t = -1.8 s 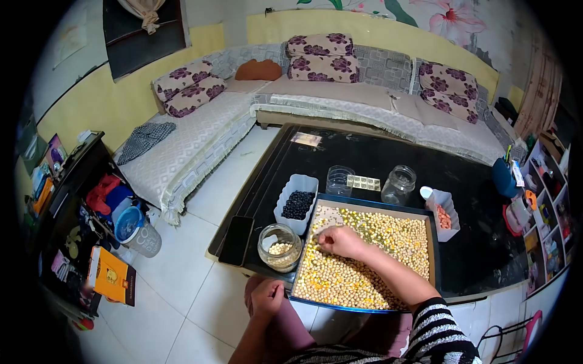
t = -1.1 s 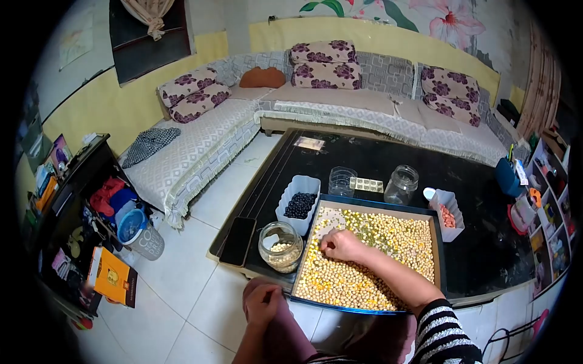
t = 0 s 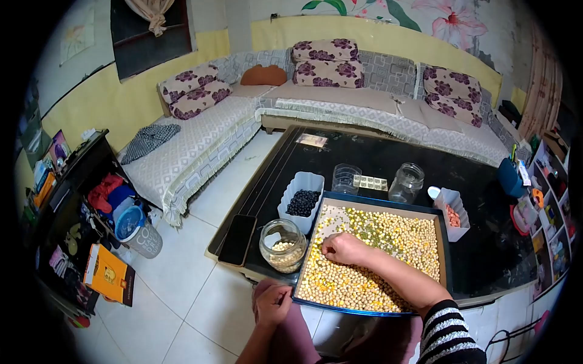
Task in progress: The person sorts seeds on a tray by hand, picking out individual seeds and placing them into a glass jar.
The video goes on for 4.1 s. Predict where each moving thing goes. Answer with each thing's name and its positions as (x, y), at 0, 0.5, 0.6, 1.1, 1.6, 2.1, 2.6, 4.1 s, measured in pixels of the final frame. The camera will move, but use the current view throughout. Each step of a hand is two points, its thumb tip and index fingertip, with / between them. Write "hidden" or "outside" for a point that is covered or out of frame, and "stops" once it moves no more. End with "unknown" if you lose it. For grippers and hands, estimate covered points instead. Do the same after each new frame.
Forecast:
small pale seed: hidden (305, 230) (290, 229) hidden hidden hidden hidden hidden
right hand: (330, 254)/(325, 252) (310, 229)/(308, 227) (295, 227)/(293, 223) (323, 247)/(322, 246) (326, 251)/(325, 249) (327, 256)/(326, 255) (295, 235)/(295, 231) (339, 248)/(338, 244)

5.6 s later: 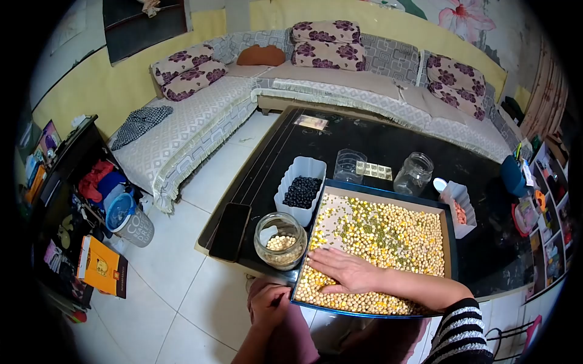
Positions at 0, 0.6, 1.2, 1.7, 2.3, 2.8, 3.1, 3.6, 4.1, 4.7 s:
small pale seed: hidden hidden hidden hidden hidden hidden hidden (333, 256) (312, 224) hidden
right hand: (322, 288)/(312, 261) (352, 245)/(355, 213) (335, 236)/(333, 234) (347, 233)/(346, 229) (333, 230)/(331, 228) (324, 227)/(323, 222) (343, 250)/(341, 246) (340, 256)/(338, 252) (318, 226)/(319, 224) (339, 246)/(338, 243)

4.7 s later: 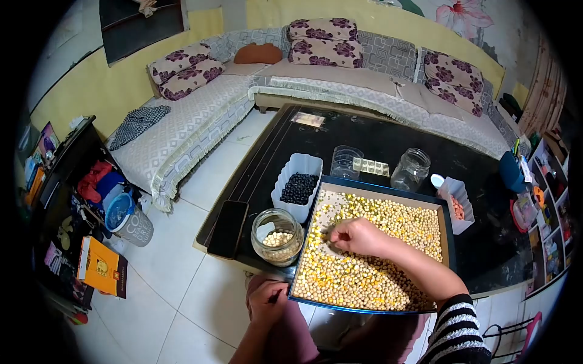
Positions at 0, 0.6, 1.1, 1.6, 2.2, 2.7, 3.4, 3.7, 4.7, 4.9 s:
right hand: (336, 242)/(335, 239) (345, 239)/(342, 239) (343, 246)/(341, 243) (288, 223)/(289, 219) (343, 250)/(343, 249) (350, 258)/(348, 253) (350, 257)/(348, 255) (342, 236)/(339, 233) (319, 267)/(315, 251) (322, 297)/(308, 265)

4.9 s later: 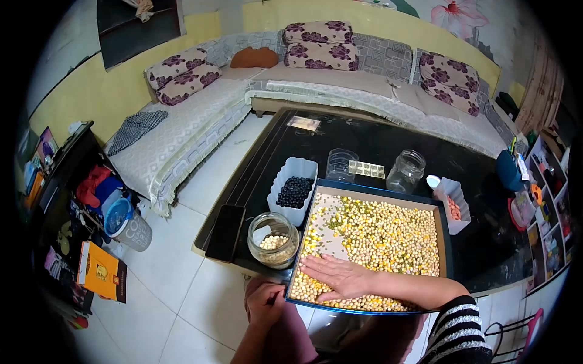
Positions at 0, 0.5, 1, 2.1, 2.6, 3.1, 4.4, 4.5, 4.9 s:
right hand: (318, 298)/(304, 268) (343, 248)/(341, 222) (329, 221)/(325, 215) (330, 206)/(330, 206) (332, 216)/(330, 215) (328, 217)/(327, 214) (331, 242)/(326, 238) (332, 243)/(327, 239) (337, 241)/(332, 237)

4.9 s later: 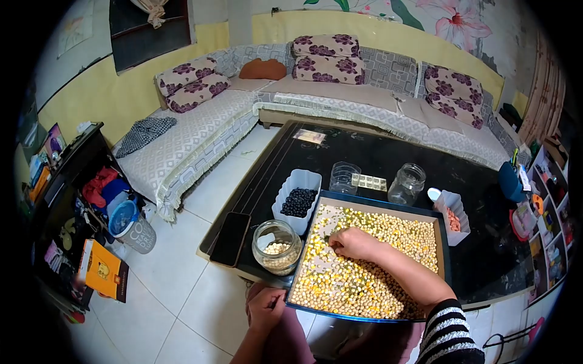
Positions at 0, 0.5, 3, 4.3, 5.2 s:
right hand: (338, 250)/(333, 246) (334, 252)/(333, 250) (324, 261)/(322, 258) (319, 263)/(315, 258) (315, 236)/(314, 234)

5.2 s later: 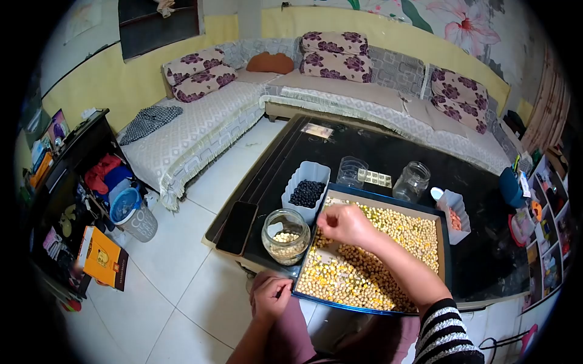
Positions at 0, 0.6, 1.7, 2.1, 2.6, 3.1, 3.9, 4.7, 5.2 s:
right hand: (324, 226)/(324, 225) (319, 234)/(318, 231) (317, 257)/(320, 254) (309, 226)/(312, 222) (317, 249)/(318, 246) (313, 255)/(316, 251) (321, 253)/(322, 249) (318, 247)/(318, 246) (314, 262)/(315, 259)

